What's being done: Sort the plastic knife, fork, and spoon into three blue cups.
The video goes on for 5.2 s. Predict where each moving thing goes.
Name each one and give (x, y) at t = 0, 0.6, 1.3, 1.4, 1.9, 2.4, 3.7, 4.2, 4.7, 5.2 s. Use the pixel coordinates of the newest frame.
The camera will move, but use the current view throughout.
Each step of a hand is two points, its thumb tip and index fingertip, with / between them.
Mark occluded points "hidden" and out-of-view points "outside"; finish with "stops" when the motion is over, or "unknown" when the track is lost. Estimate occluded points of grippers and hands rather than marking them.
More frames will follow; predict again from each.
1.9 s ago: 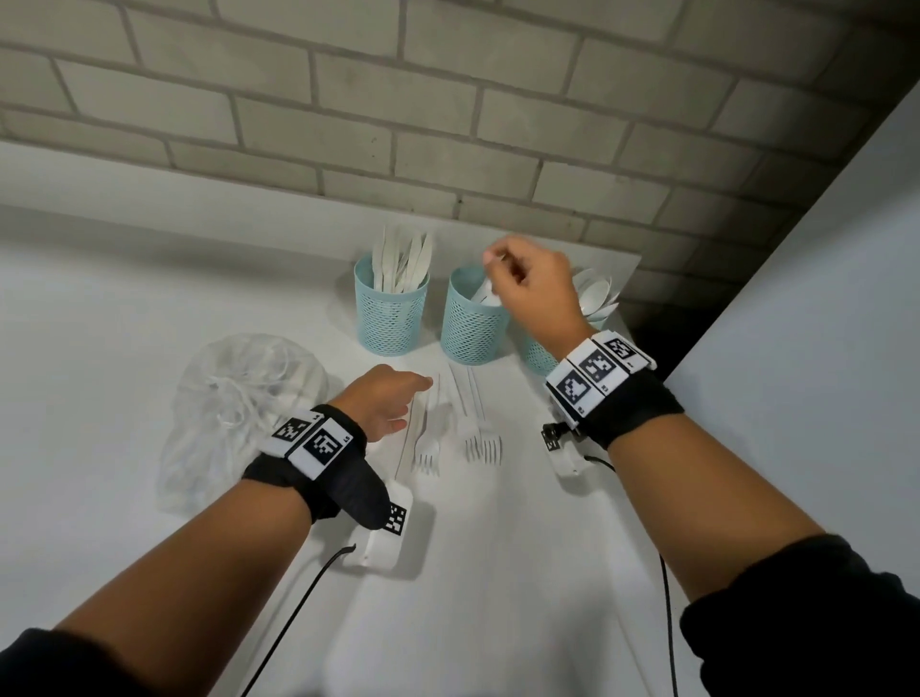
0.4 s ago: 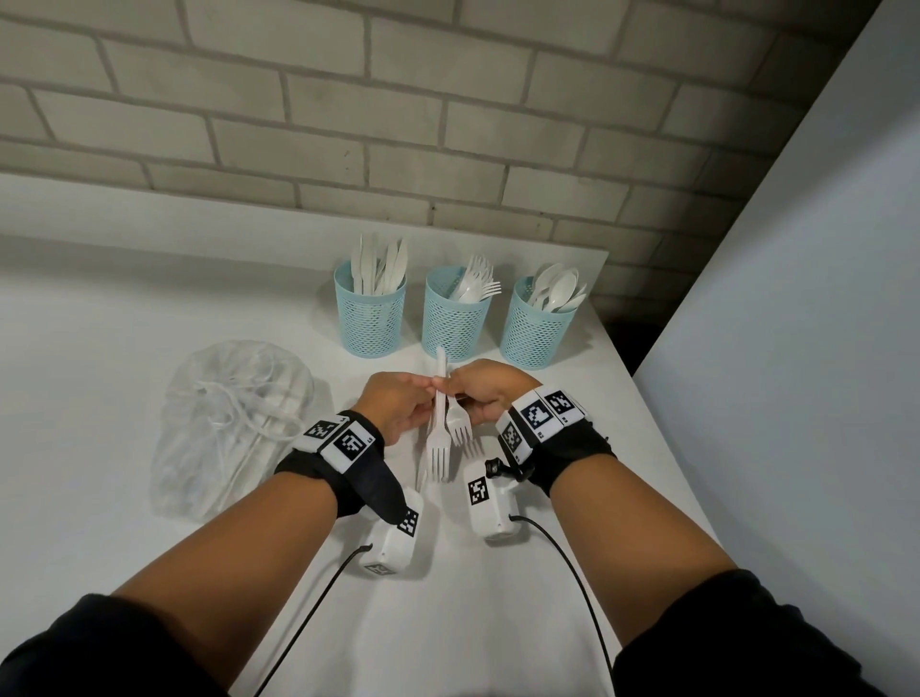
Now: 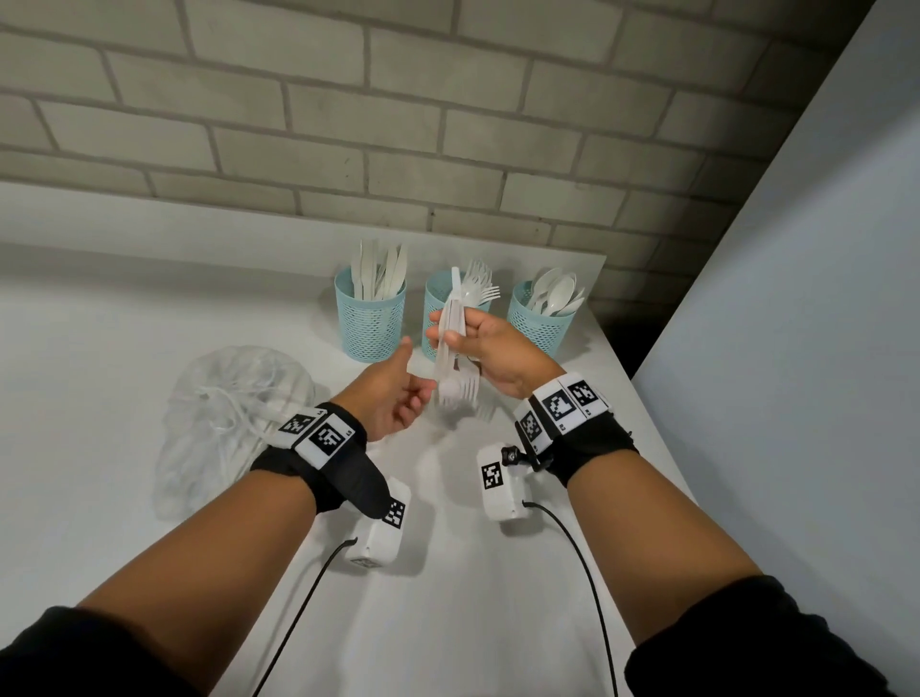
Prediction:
white plastic fork: (456, 349) (469, 348) (500, 322) (490, 329) (447, 360) (493, 329) (526, 254) (490, 241) (450, 294) hidden
small bunch of white plastic forks: (448, 359) (434, 377) (413, 367) (413, 365) (407, 335) (435, 339) (502, 257) (466, 266) (448, 298) hidden
white plastic knife: (410, 428) (415, 422) (418, 395) (416, 395) (403, 404) (414, 424) (426, 557) (429, 579) (443, 563) (386, 386)
left hand: (409, 335)/(433, 387) (442, 362)/(455, 368) (445, 346)/(441, 354) (446, 347)/(441, 352) (433, 343)/(432, 353) (444, 349)/(454, 340) (457, 410)/(448, 415) (416, 562)/(444, 536) (414, 552)/(415, 537) (384, 388)/(391, 392)
right hand: (447, 340)/(436, 322) (446, 374)/(430, 362) (496, 310)/(485, 293) (489, 315)/(480, 300) (450, 338)/(457, 378) (457, 312)/(459, 321) (509, 234)/(503, 229) (461, 240)/(475, 226) (455, 260)/(450, 258) (430, 248)/(424, 258)

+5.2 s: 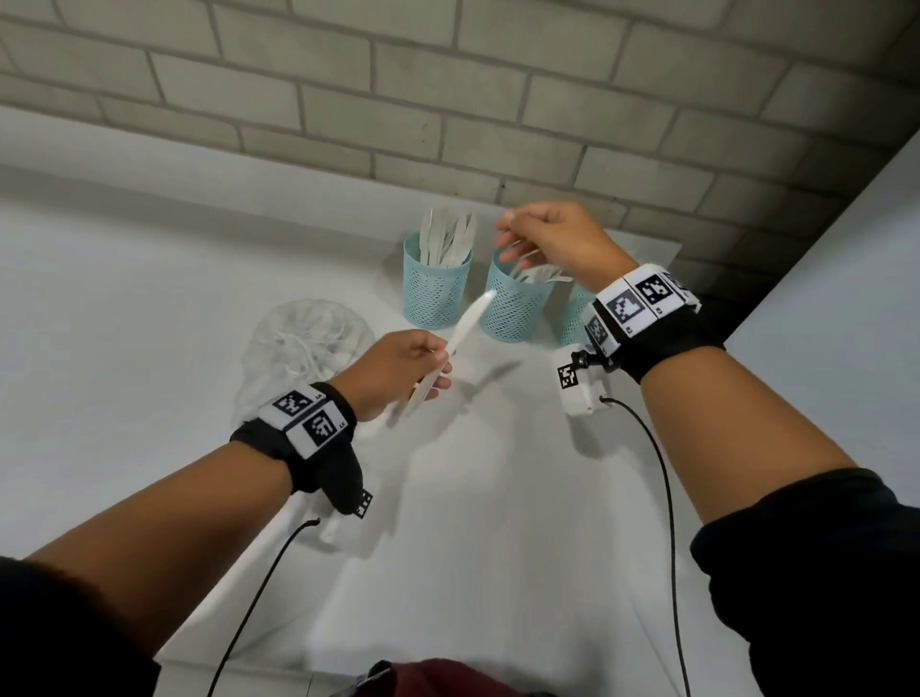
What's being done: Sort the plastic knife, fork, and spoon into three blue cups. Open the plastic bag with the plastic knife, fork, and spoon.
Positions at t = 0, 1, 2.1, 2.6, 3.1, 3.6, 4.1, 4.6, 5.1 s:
clear plastic bag of cutlery: (303, 352) (314, 369) (526, 396) (548, 422) (545, 451) (559, 421) (541, 407) (545, 391) (552, 398)
white plastic knife: (447, 352) (469, 216) hidden hidden hidden hidden hidden hidden hidden
left hand: (445, 354)/(452, 358) (347, 366)/(269, 325) (512, 341)/(503, 303) (517, 384)/(515, 326) (522, 400)/(495, 344) (532, 369)/(525, 372) (527, 361)/(527, 364) (515, 336)/(510, 343) (536, 319)/(533, 335)
right hand: (506, 218)/(498, 228) (484, 192)/(490, 161) (512, 302)/(505, 303) (497, 362)/(509, 363) (499, 390)/(501, 383) (545, 302)/(535, 314) (534, 371)/(540, 364) (546, 336)/(546, 332) (541, 330)/(539, 323)

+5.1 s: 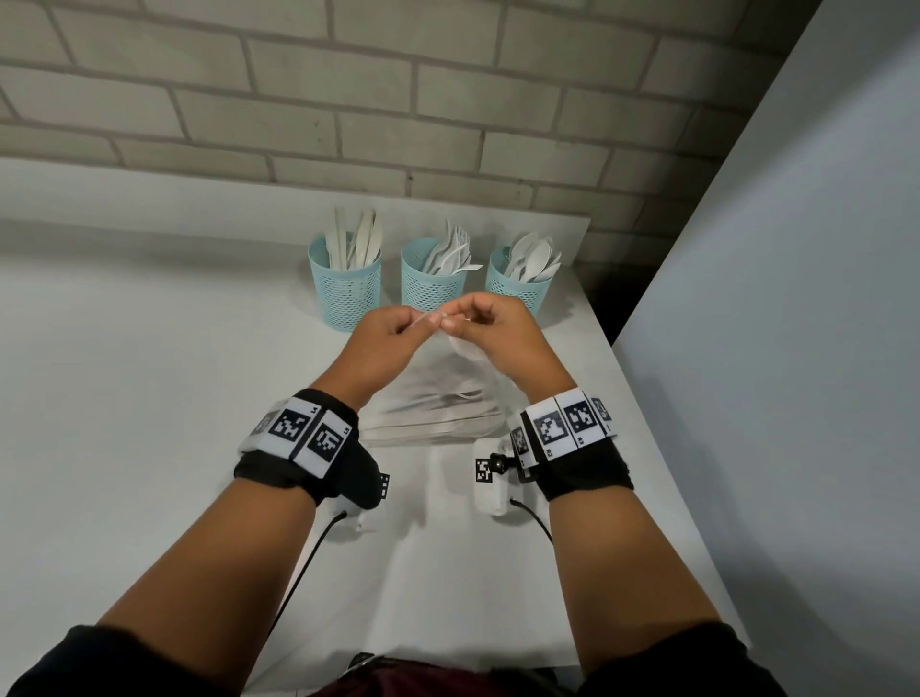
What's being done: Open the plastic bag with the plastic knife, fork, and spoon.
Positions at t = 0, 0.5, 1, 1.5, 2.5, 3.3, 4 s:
clear plastic bag of cutlery: (436, 394) (438, 369) (439, 383) (432, 393) (432, 399) (434, 394) (433, 388)
left hand: (437, 313)/(440, 328) (390, 282)/(389, 278) (411, 279)/(413, 304) (377, 314)/(375, 294) (416, 340)/(409, 332) (408, 332)/(409, 342) (386, 322)/(361, 323)
right hand: (444, 323)/(442, 316) (513, 282)/(502, 290) (462, 288)/(470, 287) (459, 346)/(491, 375) (443, 357)/(462, 363) (457, 363)/(467, 332) (524, 336)/(533, 332)

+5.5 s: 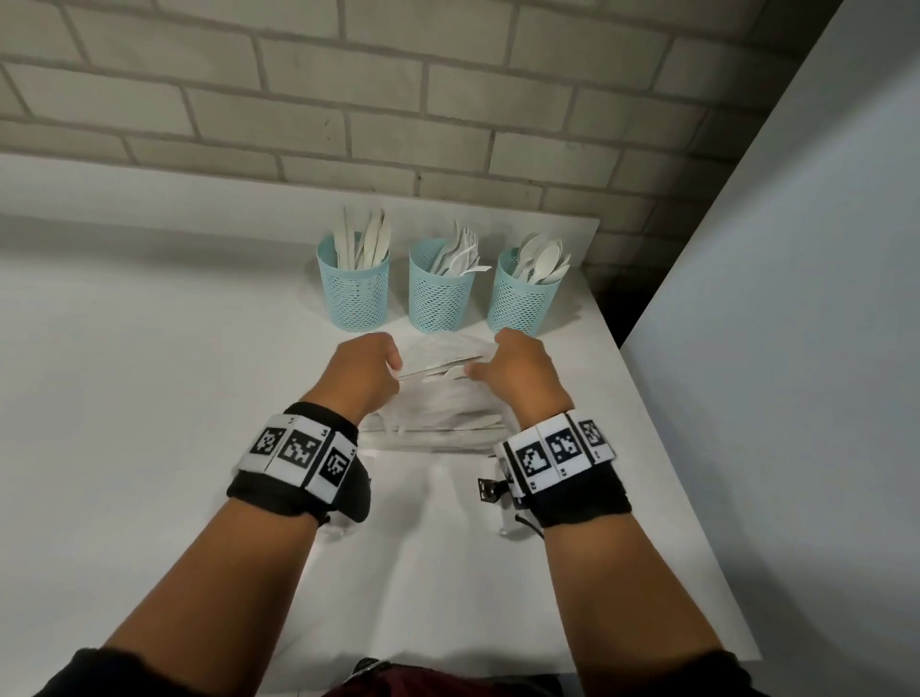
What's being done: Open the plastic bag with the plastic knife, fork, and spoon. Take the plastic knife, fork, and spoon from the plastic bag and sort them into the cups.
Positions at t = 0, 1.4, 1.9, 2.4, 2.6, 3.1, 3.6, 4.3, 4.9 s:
clear plastic bag of cutlery: (437, 398) (442, 382) (432, 377) (439, 372) (439, 387) (442, 387) (442, 398) (463, 396) (463, 390)
left hand: (389, 376)/(396, 364) (382, 382)/(378, 337) (368, 362)/(358, 358) (364, 365)/(363, 364) (368, 340)/(370, 363) (378, 340)/(377, 368) (396, 374)/(392, 372) (438, 380)/(438, 388) (462, 419)/(442, 376)
right hand: (473, 358)/(498, 343) (505, 356)/(490, 338) (505, 350)/(507, 353) (513, 388)/(520, 372) (514, 336)/(510, 341) (502, 327)/(506, 359) (511, 344)/(508, 352) (509, 386)/(494, 347) (506, 385)/(494, 348)

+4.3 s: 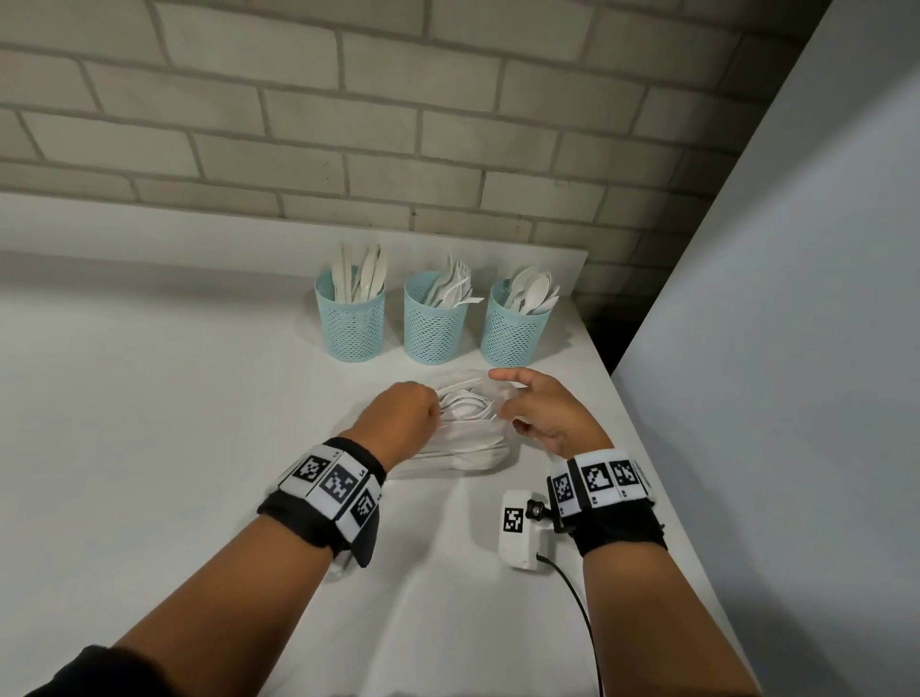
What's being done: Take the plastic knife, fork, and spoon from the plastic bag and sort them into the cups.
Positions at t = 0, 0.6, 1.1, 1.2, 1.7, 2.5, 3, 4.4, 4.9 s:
clear plastic bag of cutlery: (457, 425) (456, 420) (468, 421) (467, 424) (457, 431) (456, 425) (439, 412) stops
bunch of white plastic knives: hidden hidden (459, 413) (457, 410) (444, 382) (437, 359) (428, 345) (421, 352) (398, 355)
pair of white plastic forks: hidden hidden hidden hidden (471, 379) (463, 340) (474, 290) (461, 288) (466, 275)
white plastic spoon: hidden hidden hidden hidden (446, 368) (443, 337) (442, 315) hidden (393, 317)
left hand: (431, 410)/(432, 417) (456, 449)/(436, 406) (445, 437)/(435, 411) (445, 434)/(437, 413) (454, 398)/(433, 408) (447, 350)/(456, 355) (463, 317)/(471, 312) (438, 312)/(458, 302) (398, 307)/(414, 305)
right hand: (502, 415)/(487, 377) (499, 414)/(486, 378) (509, 408)/(501, 378) (511, 405)/(504, 376) (514, 403)/(505, 376) (508, 373)/(510, 350) (454, 275)/(447, 287) (427, 289)/(430, 297) (482, 257)/(474, 256)

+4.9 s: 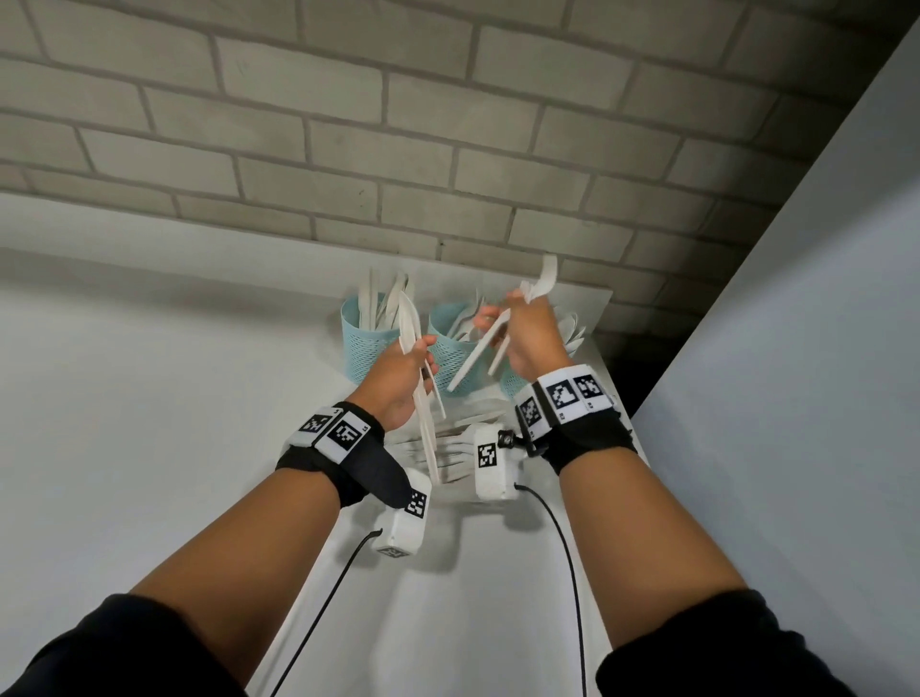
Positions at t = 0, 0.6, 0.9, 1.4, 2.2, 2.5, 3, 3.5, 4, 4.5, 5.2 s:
bunch of white plastic knives: (421, 388) (410, 376) (414, 377) (421, 381) (438, 385) (434, 386) (437, 384) (441, 383) (438, 404) (446, 367) (428, 338)
pair of white plastic forks: (503, 322) (487, 273) (466, 292) (466, 309) (466, 309) (466, 309) (466, 309) hidden hidden hidden hidden
white plastic spoon: (418, 349) (407, 346) (415, 348) (431, 344) (558, 302) (597, 313) (554, 323) hidden hidden hidden hidden
left hand: (424, 340)/(441, 339) (408, 333)/(417, 327) (418, 336)/(428, 328) (437, 337)/(442, 335) (459, 349)/(473, 350) (445, 342)/(466, 350) (453, 357)/(467, 347) (463, 350)/(483, 351) (461, 342)/(476, 354) (455, 370)/(472, 378) (385, 342)/(410, 382)
right hand: (513, 295)/(504, 294) (480, 274)/(480, 265) (462, 276)/(500, 247) (441, 272)/(445, 246) (606, 269)/(596, 255) (650, 281)/(639, 267) (571, 303)/(565, 296) (433, 315)/(426, 303) (426, 341)/(419, 331) (451, 312)/(452, 301) (429, 297)/(460, 274)

